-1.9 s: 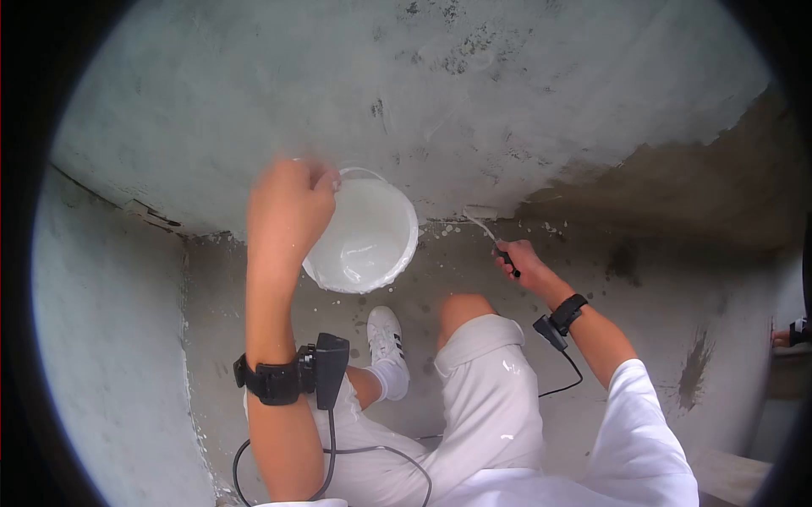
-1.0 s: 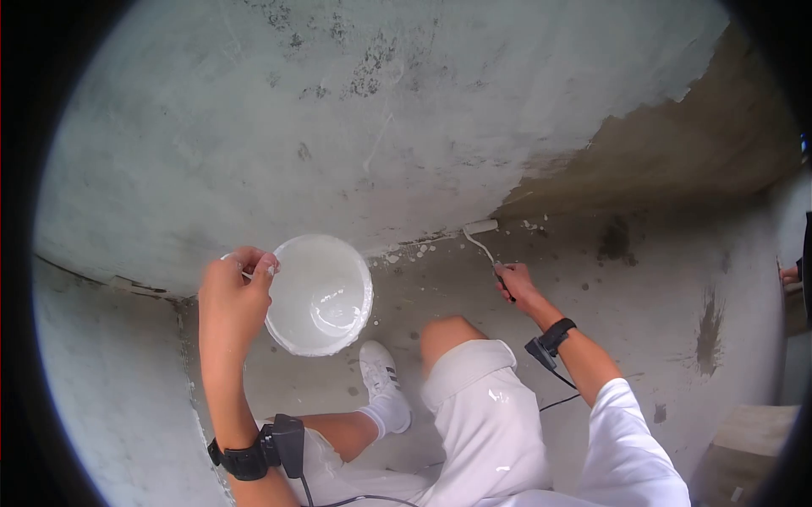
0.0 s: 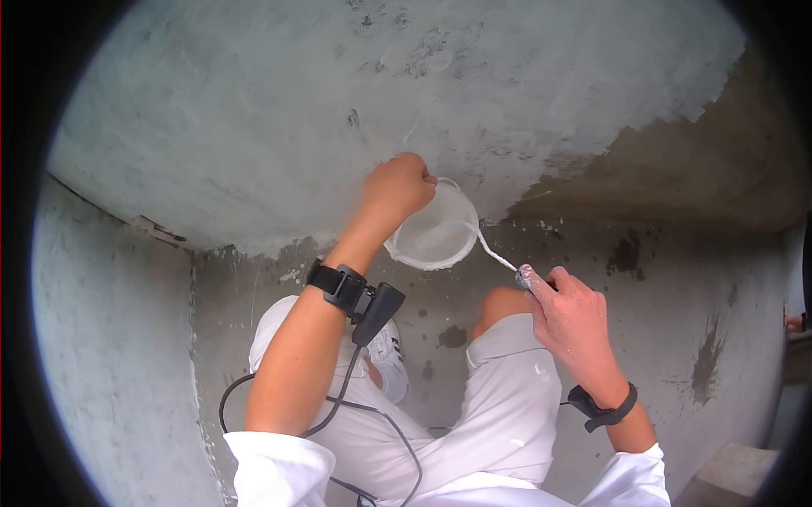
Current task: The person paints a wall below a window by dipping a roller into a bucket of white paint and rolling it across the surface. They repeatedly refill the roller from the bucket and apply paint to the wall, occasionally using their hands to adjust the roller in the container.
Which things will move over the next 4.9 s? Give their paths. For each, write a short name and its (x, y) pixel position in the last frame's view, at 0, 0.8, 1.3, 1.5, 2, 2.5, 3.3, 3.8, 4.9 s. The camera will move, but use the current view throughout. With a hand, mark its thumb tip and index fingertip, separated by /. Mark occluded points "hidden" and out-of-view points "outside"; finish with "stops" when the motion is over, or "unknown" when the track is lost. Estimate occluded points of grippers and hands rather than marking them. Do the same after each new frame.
white paint bucket: (433, 224) (436, 204) (446, 205) (428, 214) (418, 199) (403, 199) (383, 196) (342, 216) (338, 203)
small paint roller: (500, 260) (467, 219) (460, 225) (466, 228) (488, 235) (491, 235) (525, 213) (488, 241) (511, 218)
left hand: (430, 179)/(419, 181) (463, 241)/(459, 244) (446, 191)/(442, 196) (416, 169)/(414, 178) (405, 153)/(406, 159) (390, 148)/(391, 155) (362, 147)/(368, 153) (306, 173)/(312, 185) (306, 152)/(312, 164)
right hand: (547, 300)/(533, 270) (490, 240)/(494, 235) (475, 252)/(482, 240) (490, 268)/(498, 249) (515, 282)/(520, 261) (517, 278)/(523, 260) (532, 249)/(534, 248) (491, 256)/(491, 267) (521, 223)/(518, 234)

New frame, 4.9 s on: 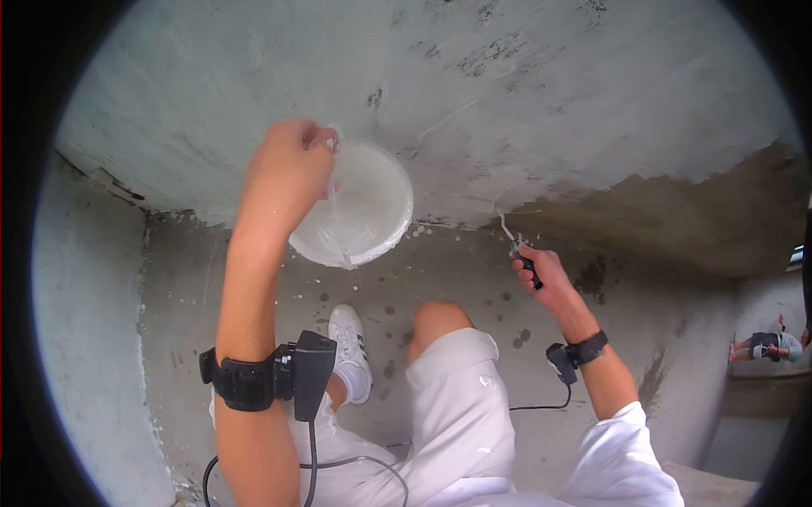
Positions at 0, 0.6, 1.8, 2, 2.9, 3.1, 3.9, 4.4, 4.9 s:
white paint bucket: (353, 205) (334, 204) (362, 218) (383, 215) (383, 222) (399, 218) (402, 223) (414, 248) (380, 243)
small paint roller: (513, 240) (536, 222) (559, 237) (609, 230) (611, 238) (611, 236) (612, 263) (535, 254) (546, 279)
left hand: (327, 135)/(326, 148) (303, 155)/(303, 167) (334, 157)/(332, 175) (352, 157)/(347, 174) (360, 162)/(353, 172) (365, 166)/(358, 176) (375, 172)/(367, 188) (397, 190)/(383, 205) (376, 200)/(369, 203)
right hand: (521, 247)/(517, 257) (555, 236)/(546, 246) (573, 251)/(566, 260) (628, 248)/(618, 258) (631, 259)/(618, 265) (628, 255)/(616, 262) (625, 286)/(613, 293) (538, 261)/(538, 269) (564, 311)/(554, 314)

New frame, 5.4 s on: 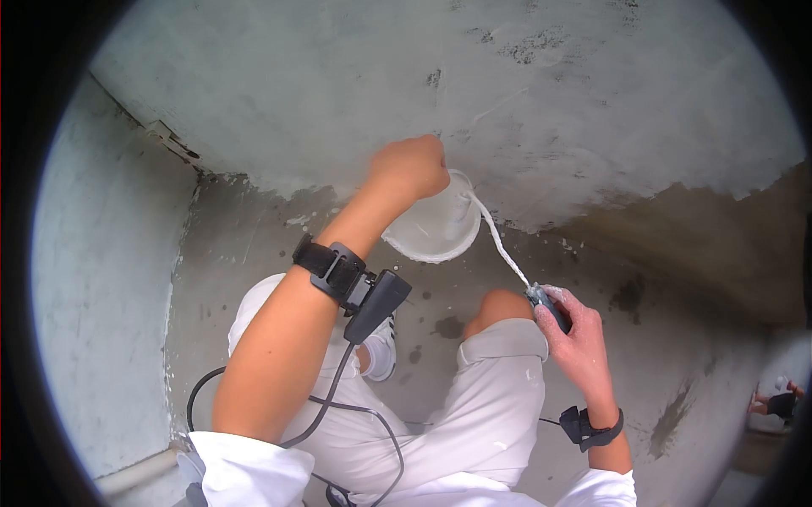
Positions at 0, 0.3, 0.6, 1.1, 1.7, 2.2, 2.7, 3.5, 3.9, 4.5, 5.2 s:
white paint bucket: (431, 218) (441, 230) (450, 231) (454, 232) (459, 242) (459, 195) (467, 187) (457, 204) (460, 184) (451, 175) (466, 182)
small paint roller: (510, 262) (484, 240) (487, 250) (489, 243) (481, 257) (466, 238) (469, 230) (492, 236) (511, 246) (544, 247) (628, 260)
left hand: (429, 177)/(434, 171) (449, 182)/(448, 180) (471, 189)/(468, 188) (461, 190)/(462, 187) (481, 208)/(479, 204) (480, 180)/(470, 176) (477, 174)/(469, 178) (460, 144)/(442, 150) (462, 132)/(452, 136) (450, 121)/(437, 122) (454, 129)/(447, 134)
right hand: (545, 311)/(545, 296) (518, 274)/(526, 272) (504, 265)/(514, 265) (519, 263)/(531, 267) (491, 267)/(512, 277) (475, 273)/(485, 283) (475, 261)/(476, 279) (517, 284)/(523, 286) (534, 298)/(548, 282) (556, 296)/(553, 285) (633, 299)/(623, 291)

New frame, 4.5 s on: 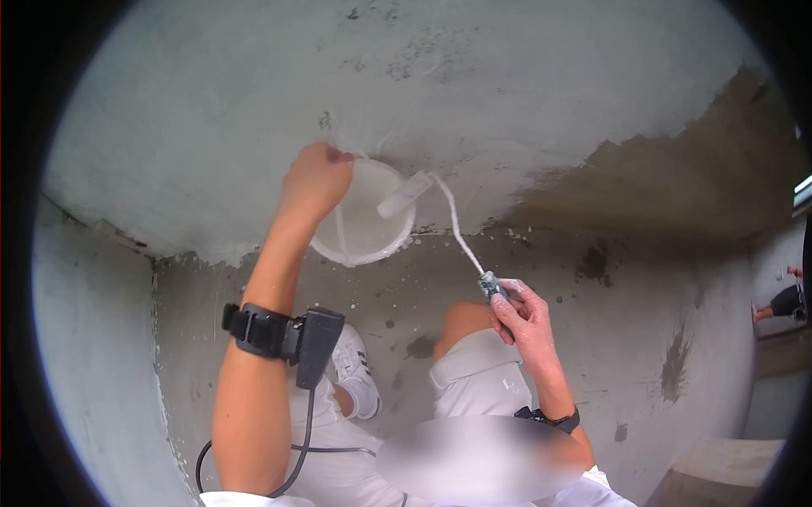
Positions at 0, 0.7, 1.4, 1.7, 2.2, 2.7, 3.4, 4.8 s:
white paint bucket: (360, 212) (374, 215) (329, 236) (319, 239) (368, 224) (320, 242) (364, 241) (327, 264)
small paint roller: (469, 253) (566, 236) (517, 252) (525, 243) (575, 217) (514, 248) (588, 208) (525, 245)
left hand: (344, 160)/(335, 164) (348, 168)/(344, 174) (296, 195)/(292, 207) (304, 195)/(298, 203) (337, 181)/(331, 190) (306, 204)/(299, 207) (334, 198)/(323, 201) (311, 224)/(301, 226)
right hand: (495, 298)/(490, 288) (582, 273)/(571, 268) (523, 262)/(523, 266) (537, 256)/(536, 260) (596, 238)/(584, 242) (522, 259)/(523, 263) (616, 228)/(605, 234) (536, 251)/(536, 256)

